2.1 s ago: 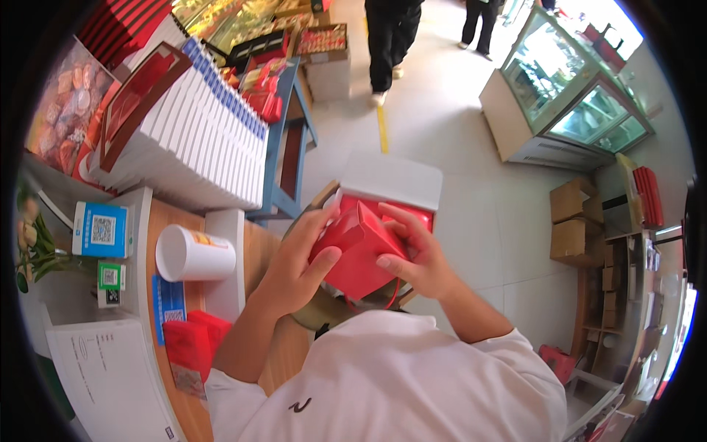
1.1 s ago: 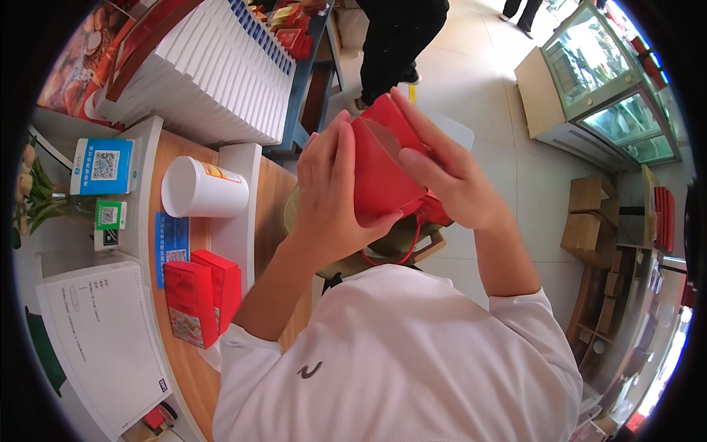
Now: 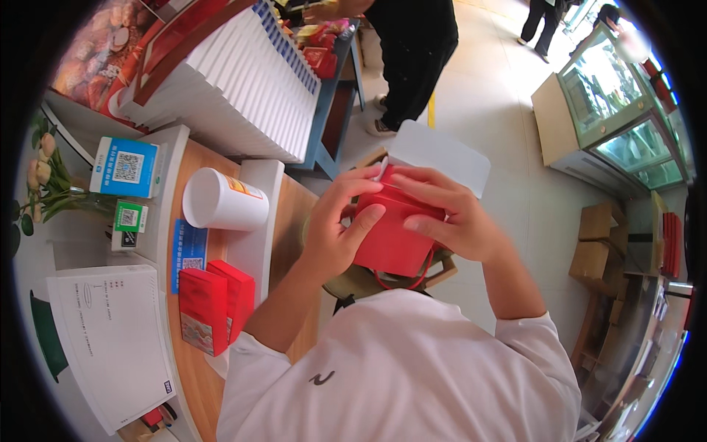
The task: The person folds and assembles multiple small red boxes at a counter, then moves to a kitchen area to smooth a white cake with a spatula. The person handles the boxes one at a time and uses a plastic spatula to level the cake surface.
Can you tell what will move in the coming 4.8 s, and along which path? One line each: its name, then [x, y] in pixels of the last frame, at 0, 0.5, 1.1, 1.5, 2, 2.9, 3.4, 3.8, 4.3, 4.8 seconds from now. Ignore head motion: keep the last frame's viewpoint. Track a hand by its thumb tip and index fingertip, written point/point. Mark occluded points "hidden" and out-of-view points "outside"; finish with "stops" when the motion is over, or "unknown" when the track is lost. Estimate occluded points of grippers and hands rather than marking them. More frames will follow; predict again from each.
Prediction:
small red cardboard box: [395, 227] [366, 109] [327, 60] [319, 50] hidden hidden hidden hidden hidden hidden
small red cardboard box: hidden hidden hidden hidden [187, 30] [222, 21] [382, 215] [367, 200] [355, 192] [363, 222]
left hand: [378, 209]/[377, 182] [319, 219]/[303, 200] [339, 255]/[336, 246] [340, 253]/[338, 247] [340, 245]/[340, 244] [298, 196]/[271, 169] [373, 219]/[349, 191] [369, 236]/[364, 197] [328, 193]/[301, 139] [319, 195]/[325, 187]
right hand: [410, 224]/[395, 183] [394, 107]/[392, 105] [342, 54]/[344, 58] [323, 74]/[323, 72] [191, 39]/[205, 18] outside [359, 199]/[340, 176] [390, 238]/[348, 192] [383, 189]/[397, 107] [394, 214]/[391, 186]

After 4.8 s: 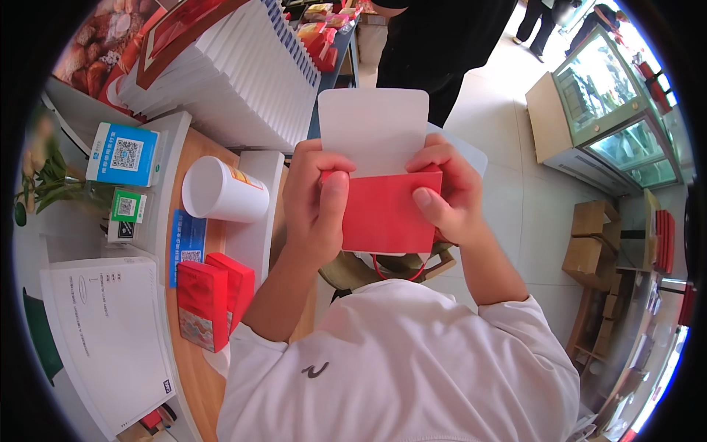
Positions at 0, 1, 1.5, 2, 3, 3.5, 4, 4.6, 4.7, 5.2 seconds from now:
small red cardboard box: [383, 204] [386, 202] [394, 204] [396, 202] [401, 181] [405, 186] [404, 191] [403, 218] stops
left hand: [341, 176]/[345, 170] [381, 201]/[369, 177] [384, 197]/[394, 147] [400, 192]/[375, 124] [408, 218]/[378, 141] [412, 223]/[385, 148] [393, 197]/[350, 137] [359, 180]/[366, 167] [367, 181]/[373, 166] [374, 189]/[376, 170]
right hand: [413, 198]/[410, 170] [406, 217]/[399, 184] [402, 229]/[404, 165] [410, 192]/[402, 143] [416, 165]/[398, 119] [413, 153]/[399, 134] [419, 192]/[405, 141] [419, 185]/[407, 161] [416, 181]/[403, 163] [415, 190]/[402, 183]

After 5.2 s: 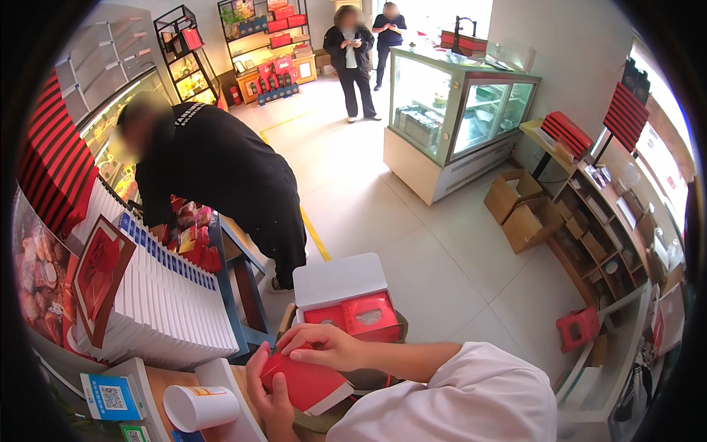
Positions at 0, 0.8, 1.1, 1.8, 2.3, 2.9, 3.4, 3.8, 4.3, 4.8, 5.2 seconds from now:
small red cardboard box: [304, 381] [280, 336] [288, 354] [295, 376] [290, 369] [295, 366] [277, 338] [283, 353] [281, 353] [284, 355] [292, 368]
left hand: [273, 371]/[268, 358] [267, 366]/[246, 349] [276, 371]/[238, 342] [272, 374]/[260, 366] [281, 380]/[268, 365] [303, 371]/[284, 340] [286, 362]/[220, 338] [313, 365]/[243, 340] [308, 366]/[246, 342] [308, 367]/[248, 340] [296, 364]/[254, 338]
right hand: [297, 357]/[287, 356] [299, 342]/[309, 286] [304, 351]/[283, 309] [308, 359]/[301, 340] [309, 366]/[293, 343] [310, 377]/[280, 336] [294, 334]/[283, 314] [279, 353]/[262, 319] [271, 340]/[257, 313] [277, 339]/[257, 315] [301, 366]/[268, 338]

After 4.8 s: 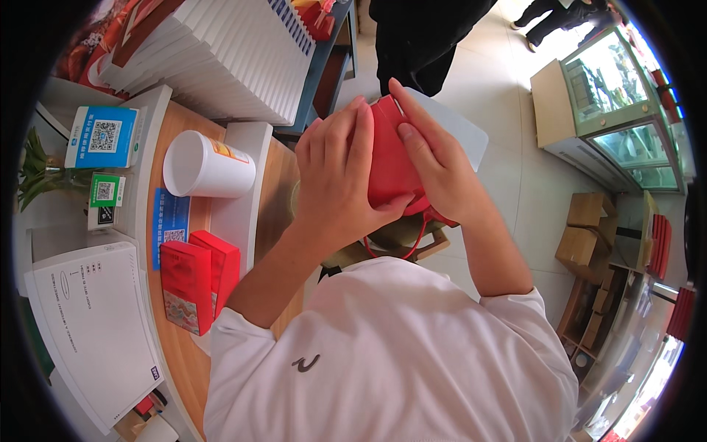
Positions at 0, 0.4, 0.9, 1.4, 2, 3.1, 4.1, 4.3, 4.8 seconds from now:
small red cardboard box: [393, 157] [390, 179] [339, 176] [324, 0] hidden hidden hidden hidden hidden
small red cardboard box: hidden hidden hidden outside outside [376, 144] [457, 218] [436, 201] [438, 221]
left hand: [397, 190]/[371, 105] [398, 178]/[375, 110] [332, 156]/[333, 141] [322, 213]/[307, 195] [323, 214]/[316, 204] [350, 152]/[315, 93] [450, 230]/[443, 198] [445, 200]/[447, 168] [447, 220]/[455, 190]
right hand: [404, 131]/[394, 87] [398, 183]/[384, 123] [370, 162]/[352, 141] [335, 0]/[334, 6] outside [347, 122]/[327, 119] [506, 201]/[455, 173] [495, 200]/[462, 151] [495, 224]/[428, 175]

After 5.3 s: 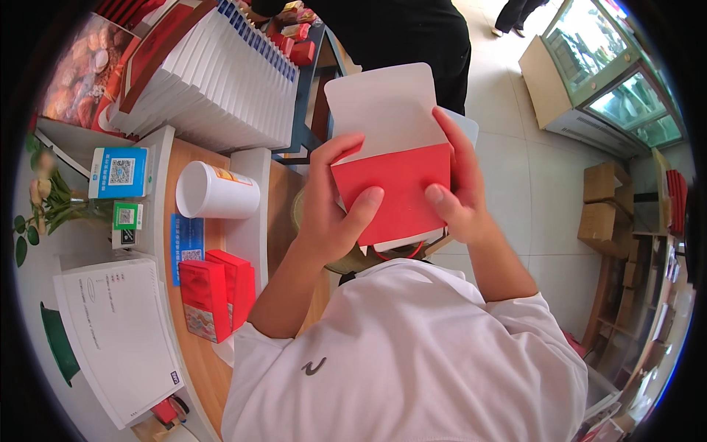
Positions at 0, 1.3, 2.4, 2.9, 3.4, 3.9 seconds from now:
small red cardboard box: [392, 188] [394, 193] [402, 175] [397, 159] [390, 157] [386, 160]
left hand: [380, 193]/[352, 137] [390, 191]/[393, 134] [383, 143]/[367, 82] [359, 183]/[355, 132] [405, 194]/[363, 111] [401, 192]/[356, 116]
right hand: [423, 191]/[434, 114] [411, 204]/[418, 130] [425, 135]/[419, 96] [436, 127]/[413, 102] [411, 150]/[406, 107] [400, 161]/[392, 114]

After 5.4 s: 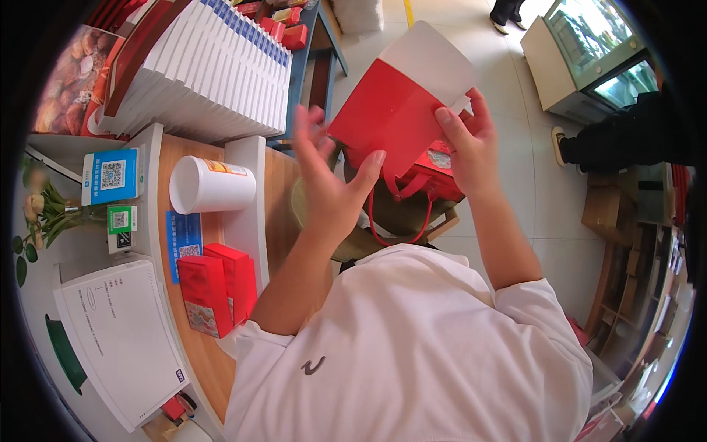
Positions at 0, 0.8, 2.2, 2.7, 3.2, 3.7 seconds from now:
small red cardboard box: [389, 114] [394, 159] [391, 181] [388, 153] stops
left hand: [383, 152]/[322, 110] [374, 147]/[345, 94] [392, 177]/[379, 129] [397, 190]/[355, 111] [398, 196]/[356, 114] [402, 192]/[359, 117]
right hand: [439, 109]/[452, 81] [451, 148]/[461, 87] [409, 178]/[392, 142] [400, 137]/[391, 105] [404, 132]/[390, 90] [392, 152]/[392, 94]

